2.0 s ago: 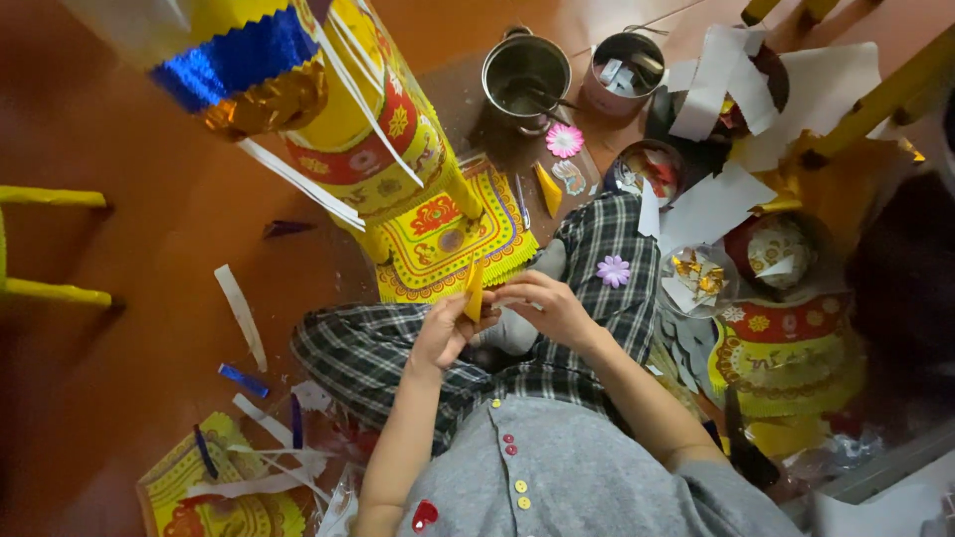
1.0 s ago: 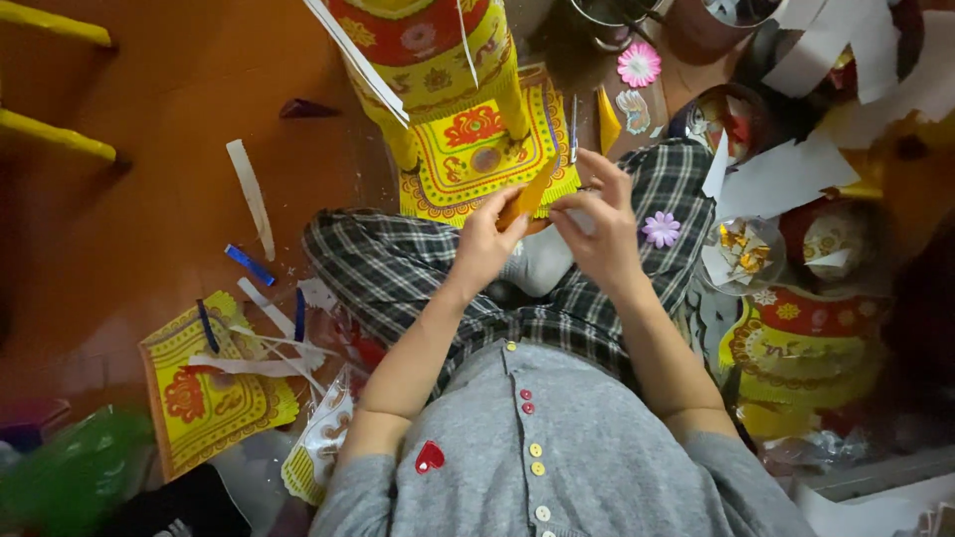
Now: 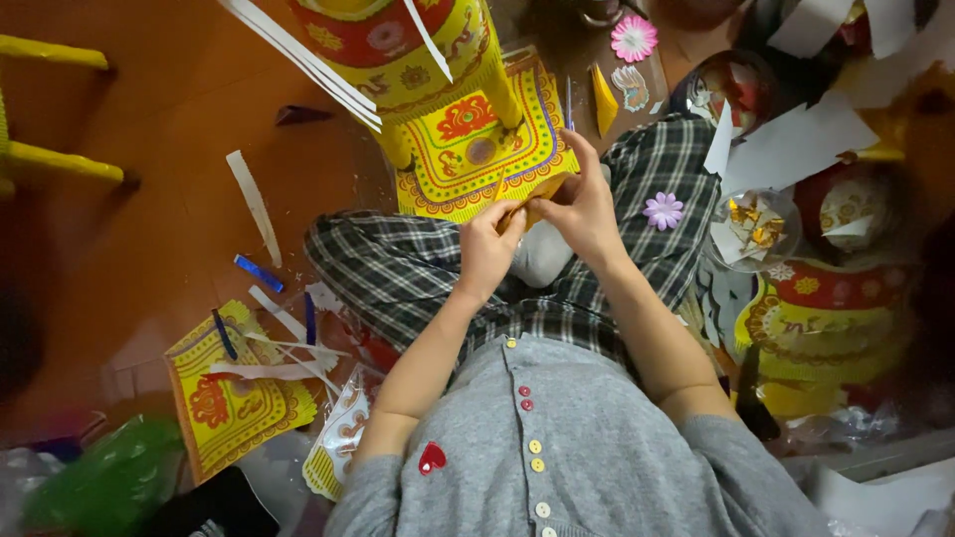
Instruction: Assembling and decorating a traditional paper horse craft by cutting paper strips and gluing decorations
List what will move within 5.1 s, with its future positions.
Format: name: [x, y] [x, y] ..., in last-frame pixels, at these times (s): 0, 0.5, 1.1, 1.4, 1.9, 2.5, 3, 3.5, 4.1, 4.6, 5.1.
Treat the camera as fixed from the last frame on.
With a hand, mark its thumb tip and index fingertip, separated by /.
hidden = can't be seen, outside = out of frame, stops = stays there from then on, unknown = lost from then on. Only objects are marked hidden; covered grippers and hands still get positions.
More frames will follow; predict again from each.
yellow paper cone: [540, 194] [525, 207] [521, 173] [510, 159] [504, 185] [470, 169] [488, 228] [506, 255] [492, 239] [496, 217] [505, 213]
left hand: [523, 213]/[526, 207] [514, 214]/[519, 211] [514, 180]/[516, 173] [521, 161]/[512, 153] [515, 197]/[501, 195] [473, 174]/[478, 161] [488, 242]/[498, 236] [494, 265]/[502, 263] [490, 248]/[497, 245] [491, 222]/[504, 227] [498, 222]/[513, 221]
right hand: [531, 205]/[566, 133] [527, 201]/[550, 133] [557, 134]/[569, 98] [563, 37]/[566, 5] outside [568, 37]/[567, 0] [501, 242]/[501, 241] [545, 256]/[551, 260] [570, 217]/[568, 222] [748, 238]/[754, 237] [764, 222]/[771, 233]

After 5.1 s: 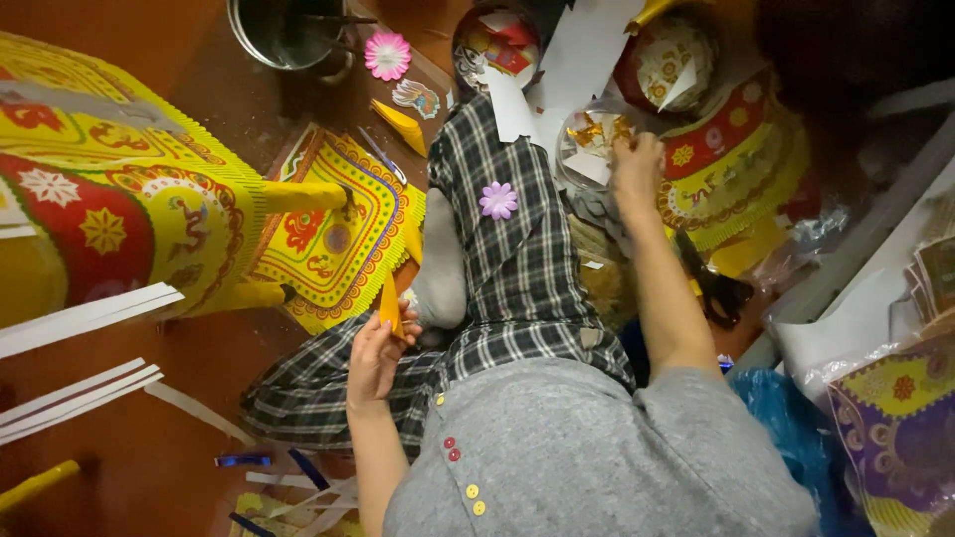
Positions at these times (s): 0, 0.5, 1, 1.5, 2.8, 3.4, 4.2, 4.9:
yellow paper cone: [391, 304] [392, 266] [363, 292] [385, 286] [390, 285] [397, 280] [385, 282] [386, 282]
left hand: [389, 319]/[404, 303] [409, 294]/[397, 272] [378, 296]/[365, 282] [388, 290]/[394, 288] [389, 300]/[394, 298] [396, 297]/[397, 291] [361, 317]/[358, 311] [389, 285]/[389, 285]
right hand: [617, 140]/[631, 143] [513, 213]/[498, 177] [403, 304]/[360, 293] [378, 295]/[378, 271] [396, 267]/[389, 262] [404, 271]/[399, 268] [399, 253]/[398, 252] [390, 276]/[388, 272]

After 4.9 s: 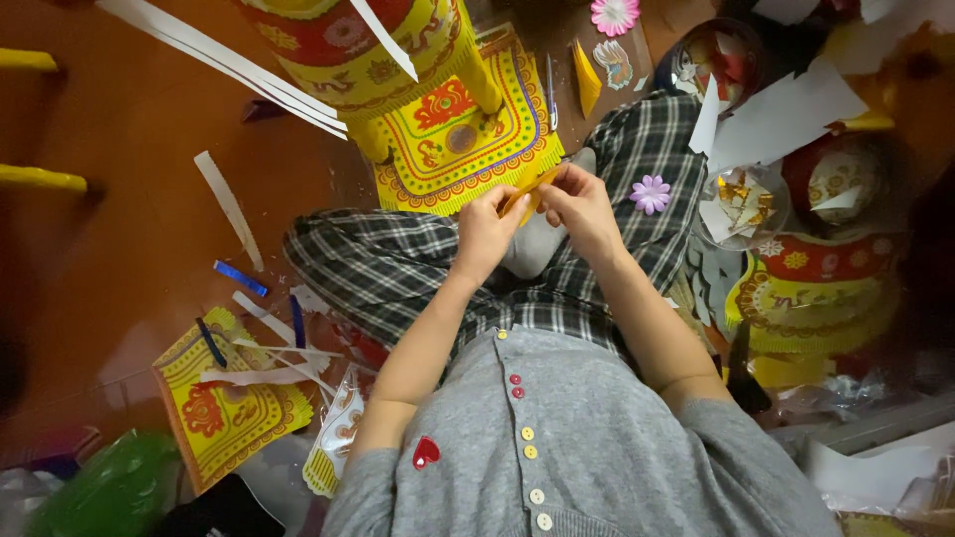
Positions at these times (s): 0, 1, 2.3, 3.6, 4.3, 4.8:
yellow paper cone: [528, 194] [529, 192] [528, 213] [524, 214] [520, 211] [528, 214]
left hand: [528, 198]/[525, 199] [527, 201]/[524, 201] [528, 201]/[538, 146] [517, 194]/[509, 142] [519, 197]/[508, 148] [526, 200]/[524, 158]
right hand: [538, 190]/[539, 186] [532, 195]/[535, 191] [537, 198]/[542, 161] [532, 198]/[544, 150] [533, 196]/[540, 151] [538, 194]/[547, 148]

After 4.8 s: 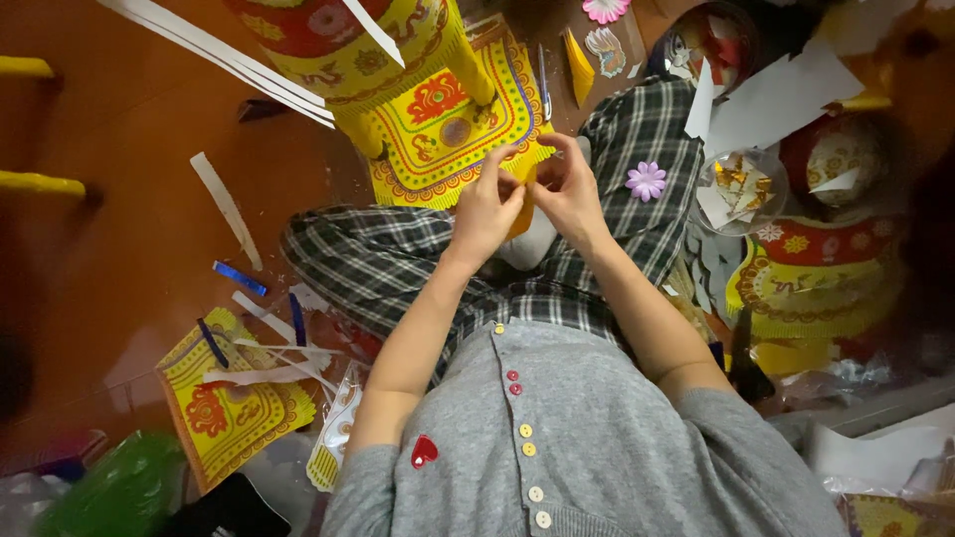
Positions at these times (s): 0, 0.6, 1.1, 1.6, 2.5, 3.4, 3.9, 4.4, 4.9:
yellow paper cone: [522, 206] [513, 200] [508, 163] [468, 163] [479, 181] [477, 147] [467, 149] [456, 159] [385, 153]
yellow paper cone: hidden hidden hidden [518, 180] [495, 163] [485, 152] [479, 146] hidden hidden
long thin glue brush: hidden hidden hidden hidden outside outside outside outside [495, 178]
left hand: [520, 192]/[516, 149] [499, 178]/[489, 156] [499, 208]/[517, 180] [480, 184]/[491, 167] [499, 195]/[498, 175] [493, 174]/[485, 172] [493, 183]/[484, 180] [473, 175]/[472, 174] [411, 170]/[423, 164]
right hand: [531, 186]/[540, 138] [525, 185]/[535, 140] [518, 148]/[520, 106] [526, 146]/[527, 155] [494, 142]/[498, 141] outside outside [629, 14]/outside [565, 210]/[546, 188]

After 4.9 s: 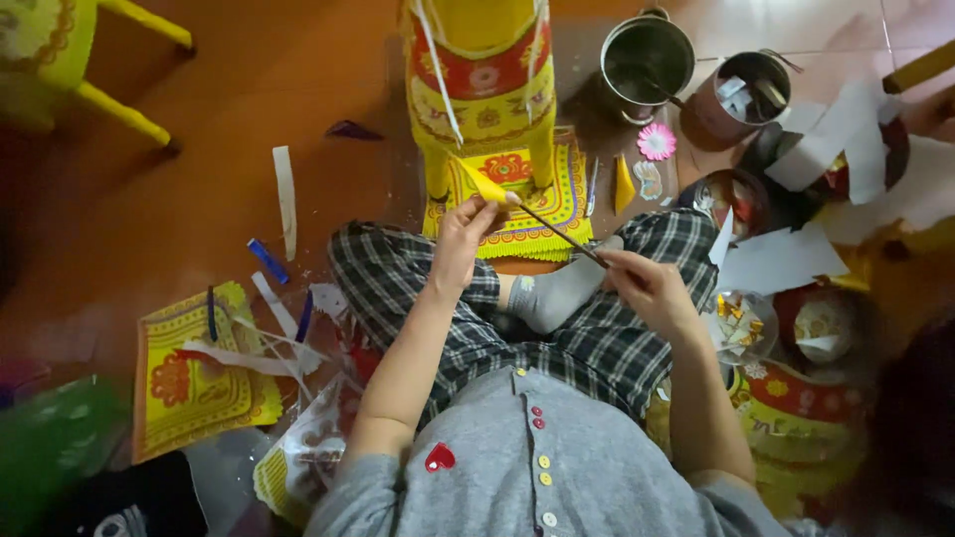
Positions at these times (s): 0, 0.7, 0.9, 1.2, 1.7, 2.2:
yellow paper cone: [483, 182] [485, 184] [488, 190] [490, 191] [486, 193] [513, 214]
yellow paper cone: hidden hidden [501, 196] [501, 194] [474, 179] hidden
long thin glue brush: [560, 233] [562, 226] [564, 227] [564, 223] [561, 228] [662, 106]
left hand: [500, 201]/[509, 201] [485, 203]/[501, 207] [481, 204]/[493, 215] [479, 212]/[486, 226] [477, 212]/[482, 209] [510, 226]/[509, 242]
right hand: [612, 273]/[600, 252] [606, 267]/[596, 250] [606, 261]/[601, 249] [602, 256]/[598, 247] [604, 265]/[595, 251] [666, 152]/[657, 135]

